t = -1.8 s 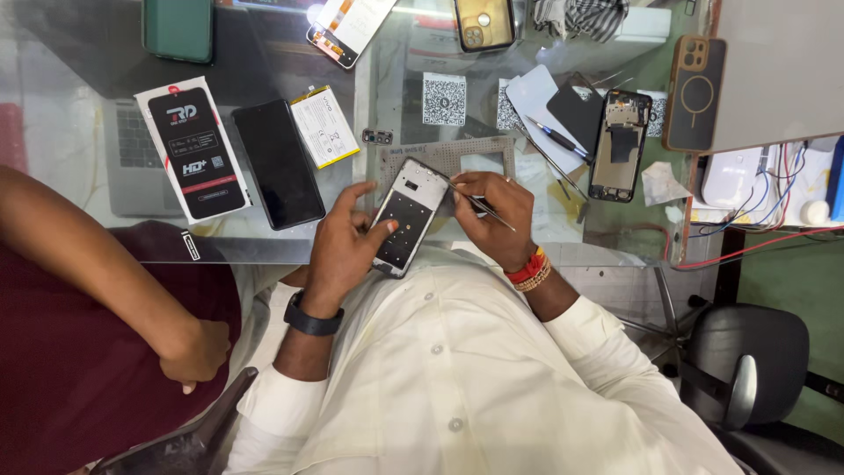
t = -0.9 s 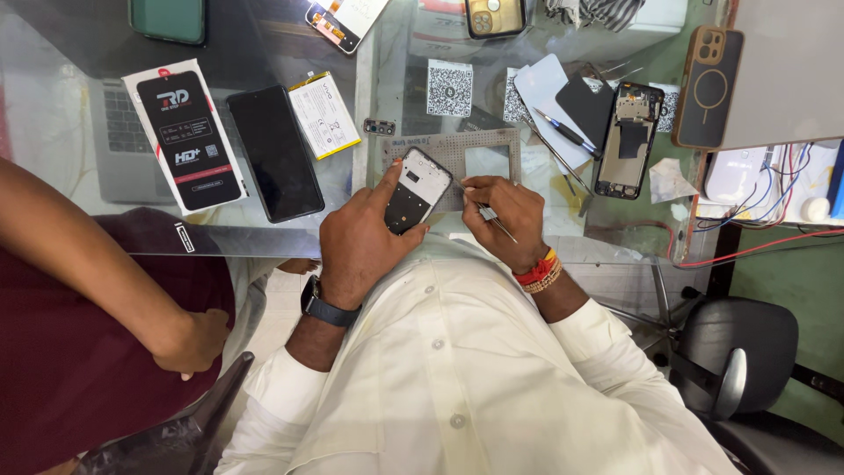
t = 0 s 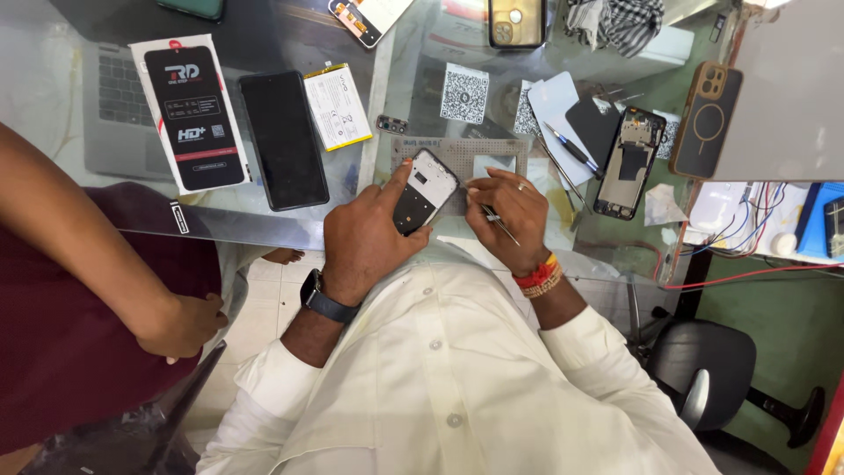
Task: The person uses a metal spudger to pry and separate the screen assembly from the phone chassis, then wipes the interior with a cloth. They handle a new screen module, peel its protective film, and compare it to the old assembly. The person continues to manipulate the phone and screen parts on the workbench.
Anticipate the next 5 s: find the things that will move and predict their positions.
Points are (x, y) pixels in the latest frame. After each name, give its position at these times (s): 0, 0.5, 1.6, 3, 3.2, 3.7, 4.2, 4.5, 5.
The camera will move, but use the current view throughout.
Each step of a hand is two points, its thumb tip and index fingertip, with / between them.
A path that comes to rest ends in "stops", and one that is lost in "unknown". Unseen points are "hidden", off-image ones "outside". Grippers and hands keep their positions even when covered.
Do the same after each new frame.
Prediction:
flat metal spudger: (501, 224) (472, 196) (476, 192) (460, 190) (462, 190) (482, 213) (486, 199) (479, 160) (479, 140)
right hand: (467, 192)/(469, 193) (448, 178)/(454, 174) (442, 164)/(445, 161) (435, 162)/(444, 163) (436, 161)/(447, 164) (454, 180)/(462, 182) (456, 174)/(461, 172) (430, 159)/(431, 151) (447, 136)/(451, 134)

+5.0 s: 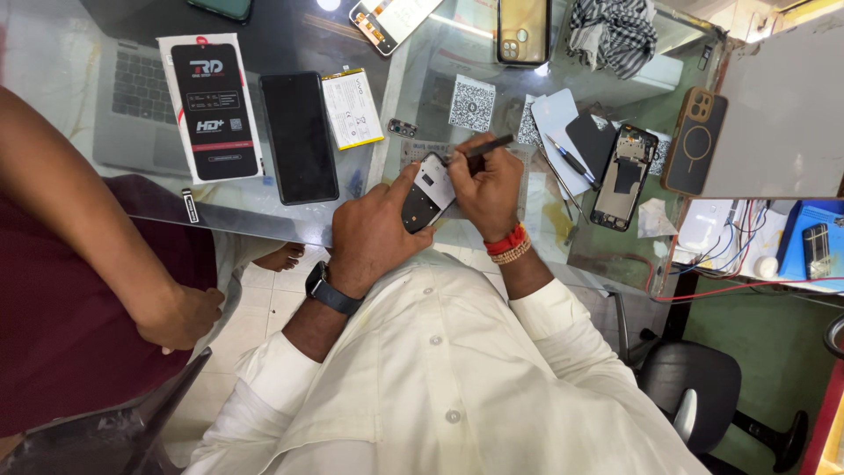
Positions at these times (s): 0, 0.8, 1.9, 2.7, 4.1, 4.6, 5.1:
phone chassis with black and silver interior: (425, 202) (424, 202) (424, 201) (405, 186) (414, 227) (308, 194) (323, 211)
flat metal spudger: (483, 148) (483, 143) (481, 148) (490, 204) (558, 184) stops
left hand: (429, 232)/(414, 160) (428, 234)/(415, 161) (429, 232)/(414, 159) (394, 173)/(406, 189) (401, 268)/(398, 188) (297, 221)/(334, 143) (245, 182)/(355, 157)
right hand: (452, 142)/(456, 141) (452, 138)/(454, 140) (439, 141)/(449, 153) (484, 187)/(471, 166) (440, 208)/(433, 196) (400, 186)/(375, 198) unknown

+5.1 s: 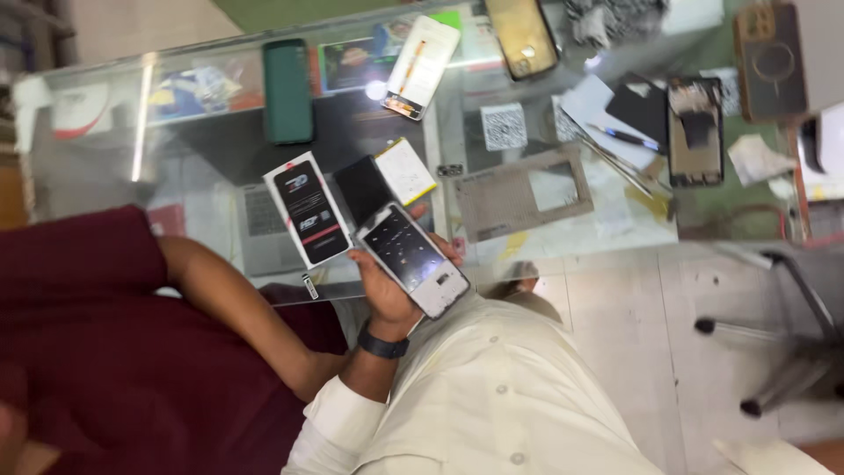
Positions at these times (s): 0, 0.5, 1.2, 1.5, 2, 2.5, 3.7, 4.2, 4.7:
phone chassis with black and silver interior: (411, 260) (481, 237) (455, 218) (452, 223) (482, 232) (493, 244) (501, 233) stops
flat metal spudger: (611, 162) (611, 162) (611, 162) (600, 150) (626, 145) (522, 209) (507, 243) stops
left hand: (347, 254)/(425, 208) (419, 209)/(504, 185) (393, 211)/(457, 170) (395, 192)/(471, 167) (440, 186)/(499, 161) (465, 191)/(521, 180) (478, 177)/(534, 166) (480, 180)/(534, 168) (479, 176)/(533, 161)

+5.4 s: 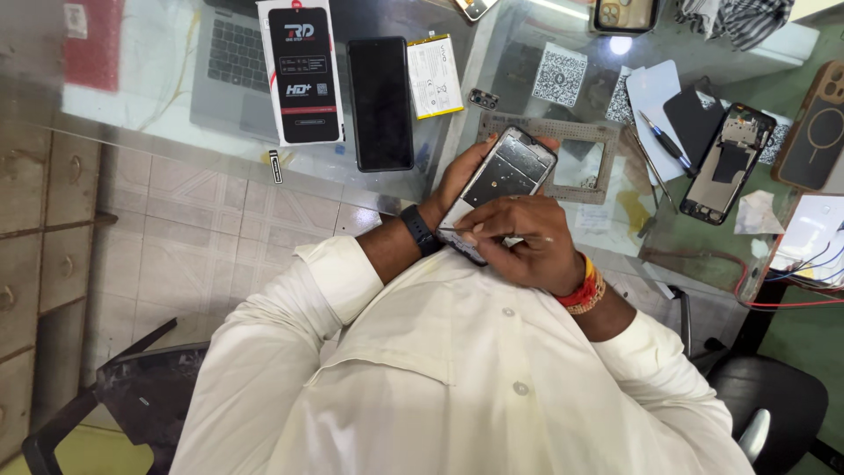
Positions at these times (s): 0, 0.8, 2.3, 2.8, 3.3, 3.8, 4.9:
phone chassis with black and silver interior: (497, 191) (500, 197) (492, 203) (489, 203) (488, 203) (481, 206) (480, 209)
flat metal spudger: (497, 235) (504, 240) (560, 197) (543, 223) (555, 214) (549, 199) (544, 201)
left hand: (506, 122)/(566, 132) (512, 130)/(572, 146) (508, 133)/(563, 157) (499, 134)/(553, 157) (496, 137)/(550, 165) (488, 138)/(541, 173) (482, 143)/(537, 157)
right hand: (473, 236)/(484, 234) (480, 244)/(491, 241) (508, 189)/(525, 207) (505, 199)/(520, 211) (506, 193)/(524, 207) (519, 173)/(532, 188) (523, 180)/(539, 192)

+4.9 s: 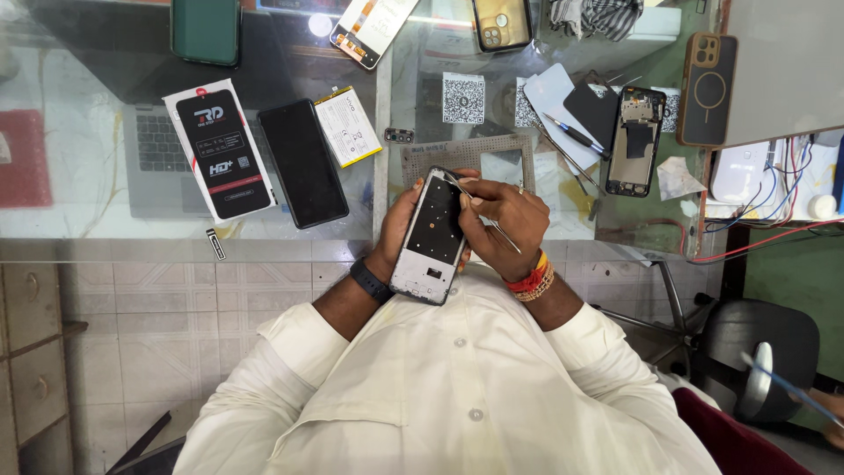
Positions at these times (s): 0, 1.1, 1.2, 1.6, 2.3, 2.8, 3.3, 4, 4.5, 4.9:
phone chassis with black and silver interior: (434, 235) (386, 218) (392, 219) (400, 220) (444, 220) (447, 223) (452, 222) (444, 236) stops
flat metal spudger: (485, 215) hidden hidden (519, 123) stops
small blue brush with white bristles: hidden hidden hidden (537, 183) (418, 270) (417, 265) (407, 274) (445, 214) stops
left hand: (419, 173)/(474, 174) (354, 158)/(408, 144) (363, 159)/(419, 148) (366, 163)/(418, 146) (443, 159)/(494, 162) (449, 161)/(499, 172) (460, 156)/(503, 173) (450, 164)/(492, 197) (456, 168)/(499, 194) (453, 162)/(490, 187)
right hand: (463, 199)/(479, 207) (521, 133)/(511, 118) (516, 130)/(507, 115) (531, 188)/(543, 181) (440, 271)/(423, 266) (454, 267)/(429, 257) (449, 253)/(428, 245) (454, 225)/(445, 219) (460, 237)/(445, 232) (467, 219)/(454, 214)

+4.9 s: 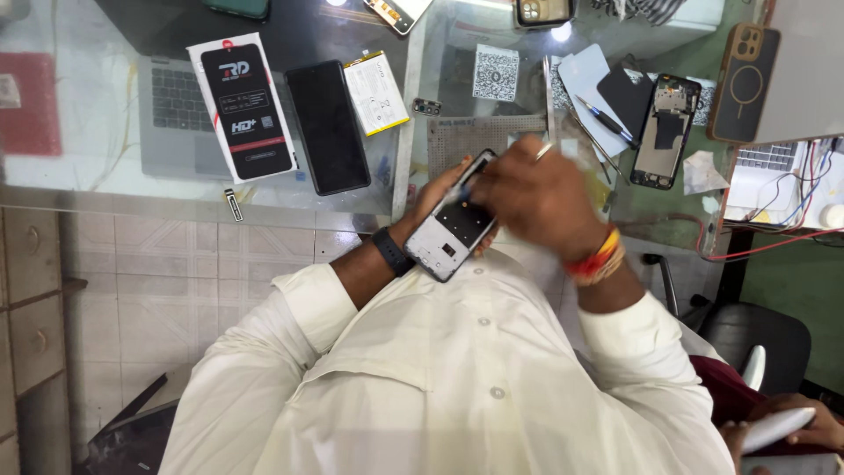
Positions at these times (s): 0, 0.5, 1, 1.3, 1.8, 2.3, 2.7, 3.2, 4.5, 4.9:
phone chassis with black and silver interior: (458, 216) (456, 217) (448, 217) (443, 215) (434, 213) (437, 216) (435, 220) (436, 216) (434, 216) (436, 198)
small blue brush with white bristles: (466, 193) (487, 166) (450, 203) (448, 200) (448, 191) (490, 139) (489, 145) (477, 157) (493, 162) (501, 149)
left hand: (474, 140)/(511, 168) (462, 142)/(514, 184) (457, 145)/(500, 180) (451, 148)/(493, 188) (444, 145)/(484, 173) (438, 148)/(492, 180) (433, 152)/(487, 180) (420, 154)/(472, 170) (411, 150)/(468, 140) (413, 130)/(449, 121)
right hand: (487, 198)/(475, 192) (493, 172)/(491, 170) (483, 195)/(474, 186) (478, 189)/(473, 181) (471, 199)/(466, 183) (485, 164)/(492, 149) (489, 158)/(493, 147) (487, 162)/(487, 156) (501, 169)/(506, 162) (504, 158)/(510, 148)

